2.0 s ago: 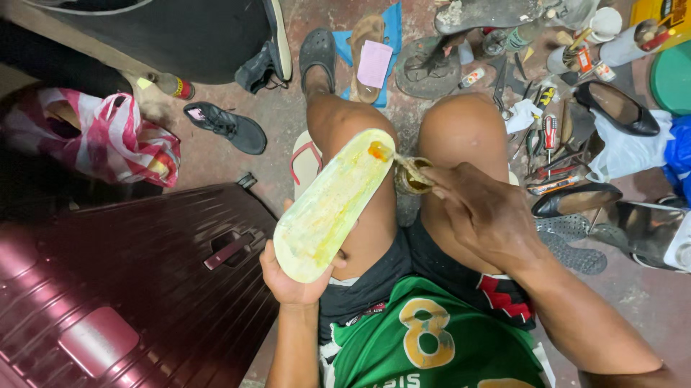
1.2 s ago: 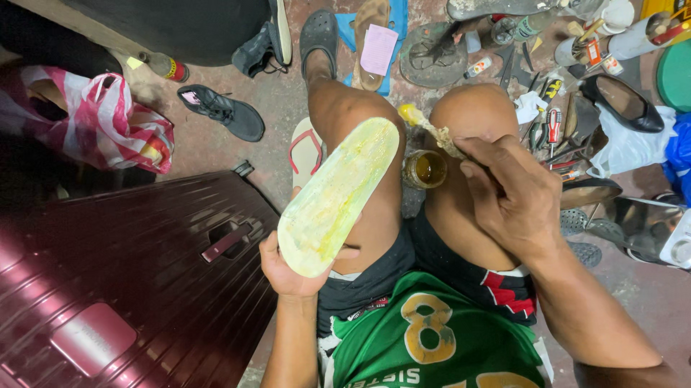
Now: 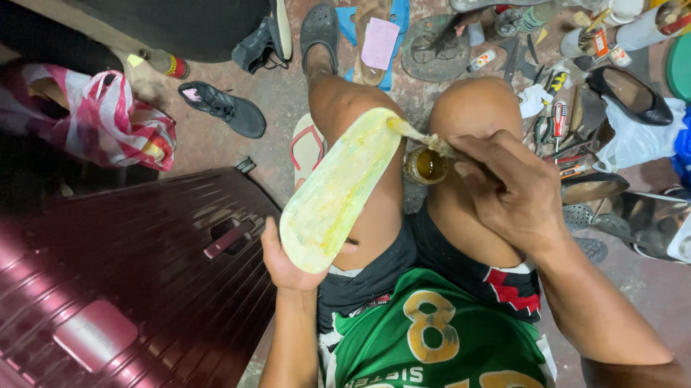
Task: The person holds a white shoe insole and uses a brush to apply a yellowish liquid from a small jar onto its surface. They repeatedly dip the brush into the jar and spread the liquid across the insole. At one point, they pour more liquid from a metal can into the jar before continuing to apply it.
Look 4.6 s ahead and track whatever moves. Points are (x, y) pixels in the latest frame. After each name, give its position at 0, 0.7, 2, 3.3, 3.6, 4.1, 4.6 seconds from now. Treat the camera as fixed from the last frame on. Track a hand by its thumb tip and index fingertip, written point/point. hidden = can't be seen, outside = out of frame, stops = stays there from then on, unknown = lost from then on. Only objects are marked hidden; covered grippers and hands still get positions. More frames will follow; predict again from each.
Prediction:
white shoe insole: (341, 190) (361, 168) outside hidden hidden hidden hidden
glue-crusted brush: (438, 144) (438, 128) hidden hidden hidden hidden hidden
left hand: (259, 213)/(308, 173) (269, 205)/(322, 164) outside unknown
right hand: (466, 161)/(460, 134) (477, 153)/(449, 123) unknown

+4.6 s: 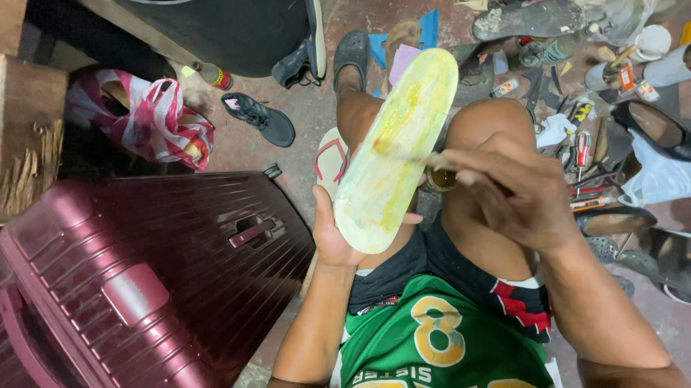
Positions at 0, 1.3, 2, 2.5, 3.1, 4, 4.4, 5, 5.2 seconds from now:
white shoe insole: (396, 151) (357, 139) (400, 128) (444, 124) (450, 123) (456, 122) (453, 116) (440, 113) (444, 115)
glue-crusted brush: (436, 161) (522, 168) (583, 183) (492, 136) (508, 111) (501, 120) (458, 174) (444, 176) (454, 156)
left hand: (309, 188)/(383, 157) (300, 175)/(352, 139) (330, 163)/(389, 129) (365, 164)/(426, 131) (370, 159)/(436, 129) (373, 158)/(437, 125) (370, 157)/(436, 131) (366, 157)/(420, 129) (370, 156)/(425, 128)
right hand: (465, 177)/(446, 152) (560, 175)/(546, 162) (628, 175)/(593, 172) (518, 146)/(513, 124) (536, 124)/(529, 105) (534, 128)/(524, 107) (492, 179)/(473, 162) (474, 185)/(459, 168) (481, 174)/(470, 154)

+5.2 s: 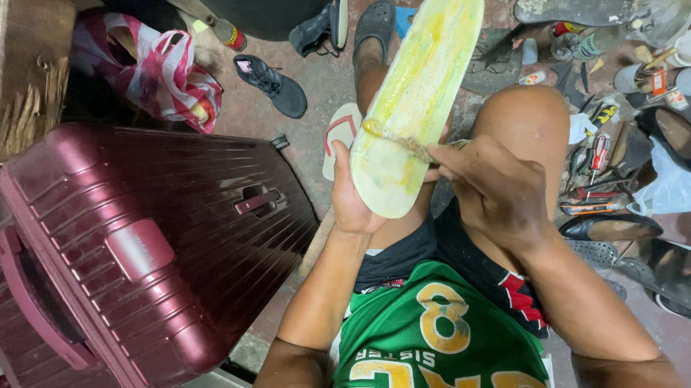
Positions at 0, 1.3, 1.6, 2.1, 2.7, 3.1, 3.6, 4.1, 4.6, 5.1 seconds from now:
white shoe insole: (416, 101) (385, 79) (405, 67) (392, 63) (419, 81) (408, 79) (398, 79) (394, 77) (385, 78) (358, 78)
glue-crusted brush: (418, 150) (572, 162) (448, 160) (417, 165) (435, 111) (419, 159) (422, 150) (410, 147) (405, 160) (526, 148)
left hand: (330, 142)/(395, 115) (320, 123)/(383, 89) (339, 123)/(410, 77) (333, 124)/(396, 72) (342, 130)/(409, 94) (335, 124)/(406, 87) (333, 120)/(402, 86) (331, 123)/(393, 85) (329, 115)/(389, 80) (305, 119)/(356, 79)
right hand: (448, 173)/(434, 149) (614, 157)/(580, 149) (481, 183)/(469, 157) (446, 184)/(428, 159) (465, 133)/(451, 110) (456, 168)/(430, 150) (451, 165)/(432, 144) (442, 164)/(418, 141) (447, 185)/(417, 157) (573, 166)/(552, 146)

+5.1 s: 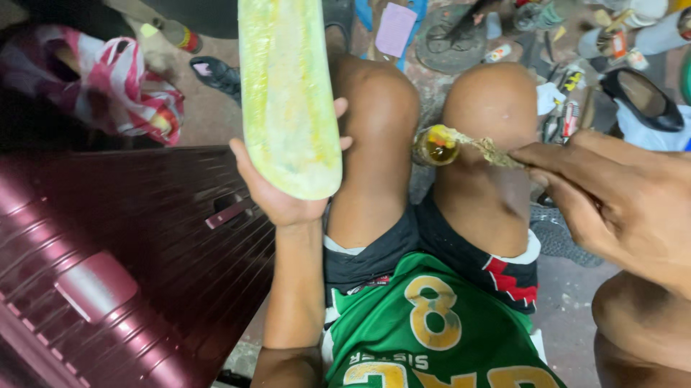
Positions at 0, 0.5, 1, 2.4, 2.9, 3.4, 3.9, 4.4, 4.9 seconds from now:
white shoe insole: (287, 84) (284, 89) (316, 77) (331, 92) (314, 94) (313, 94) (311, 97) (308, 95) (309, 105)
glue-crusted brush: (492, 153) (459, 156) (628, 183) (371, 201) (382, 204) (393, 193) (388, 201) (390, 202) (476, 153)
left hand: (228, 141)/(286, 85) (224, 146)/(284, 91) (250, 124)/(312, 76) (269, 135)/(330, 86) (258, 133)/(314, 85) (266, 124)/(317, 83) (256, 133)/(311, 89) (256, 126)/(311, 85) (249, 144)/(306, 95)
right hand: (548, 172)/(521, 148) (480, 160)/(464, 150) (626, 196)/(598, 181) (404, 213)/(383, 194) (416, 219)/(395, 198) (433, 211)/(406, 189) (427, 215)/(402, 194) (428, 221)/(404, 199) (507, 163)/(500, 151)

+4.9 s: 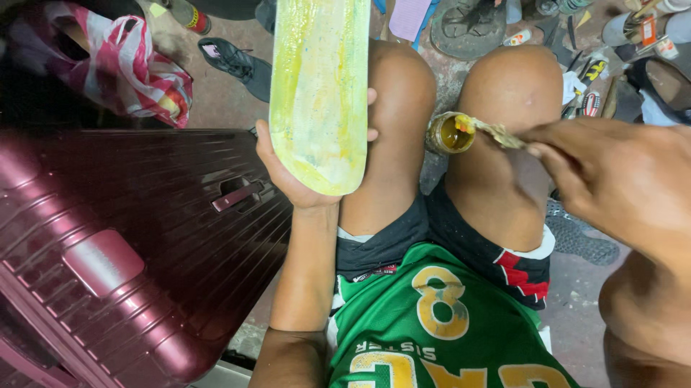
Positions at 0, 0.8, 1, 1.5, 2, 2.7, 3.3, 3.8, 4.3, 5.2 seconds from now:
white shoe insole: (320, 80) (346, 59) (353, 50) (356, 54) (372, 69) (371, 74) (364, 75) (374, 84) (341, 91) (388, 76)
glue-crusted brush: (503, 136) (629, 160) (559, 157) (428, 188) (446, 145) (407, 192) (424, 183) (395, 190) (488, 131) outside
left hand: (254, 122)/(317, 68) (277, 98)/(348, 49) (287, 94)/(357, 44) (291, 96)/(360, 51) (304, 106)/(368, 62) (303, 112)/(370, 76) (296, 113)/(358, 72) (308, 121)/(373, 87) (276, 133)/(340, 96) (308, 114)/(383, 85)
right hand: (538, 148)/(530, 134) (675, 177)/(621, 179) (590, 187)/(575, 172) (462, 203)/(449, 183) (478, 165)/(471, 145) (446, 199)/(425, 182) (457, 195)/(439, 178) (436, 198)/(412, 182) (504, 142)/(524, 144) (630, 105)/(643, 74)

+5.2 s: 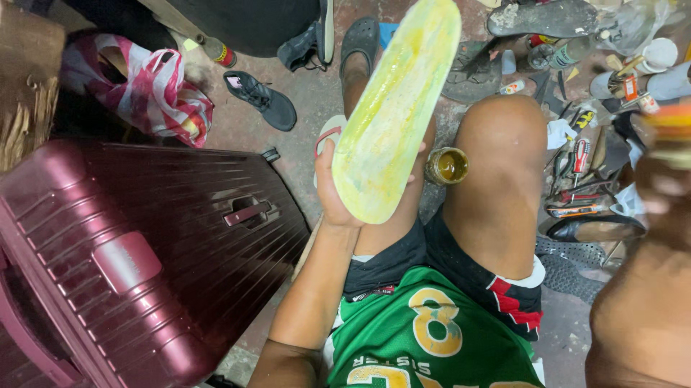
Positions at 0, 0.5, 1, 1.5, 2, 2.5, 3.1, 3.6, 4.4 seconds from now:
white shoe insole: (395, 111) (411, 110) (414, 114) (405, 115) (380, 114) (373, 118) (362, 135) (371, 135) (383, 150)
glue-crusted brush: (672, 138) (417, 197) (426, 162) (419, 171) (435, 185) (465, 177) (456, 167) (525, 193) (480, 167)
left hand: (323, 139)/(391, 118) (336, 133)/(410, 122) (338, 138)/(403, 118) (331, 144)/(397, 128) (311, 144)/(364, 113) (306, 149)/(365, 122) (285, 166)/(351, 139) (296, 155)/(357, 130) (307, 172)/(366, 151)
right hand: (604, 147)/(613, 122) (463, 202)/(435, 185) (451, 181)/(435, 164) (461, 189)/(430, 170) (465, 199)/(449, 183) (511, 191)/(494, 172) (475, 165)/(482, 167) (564, 184)/(541, 187) (507, 186)/(509, 170)

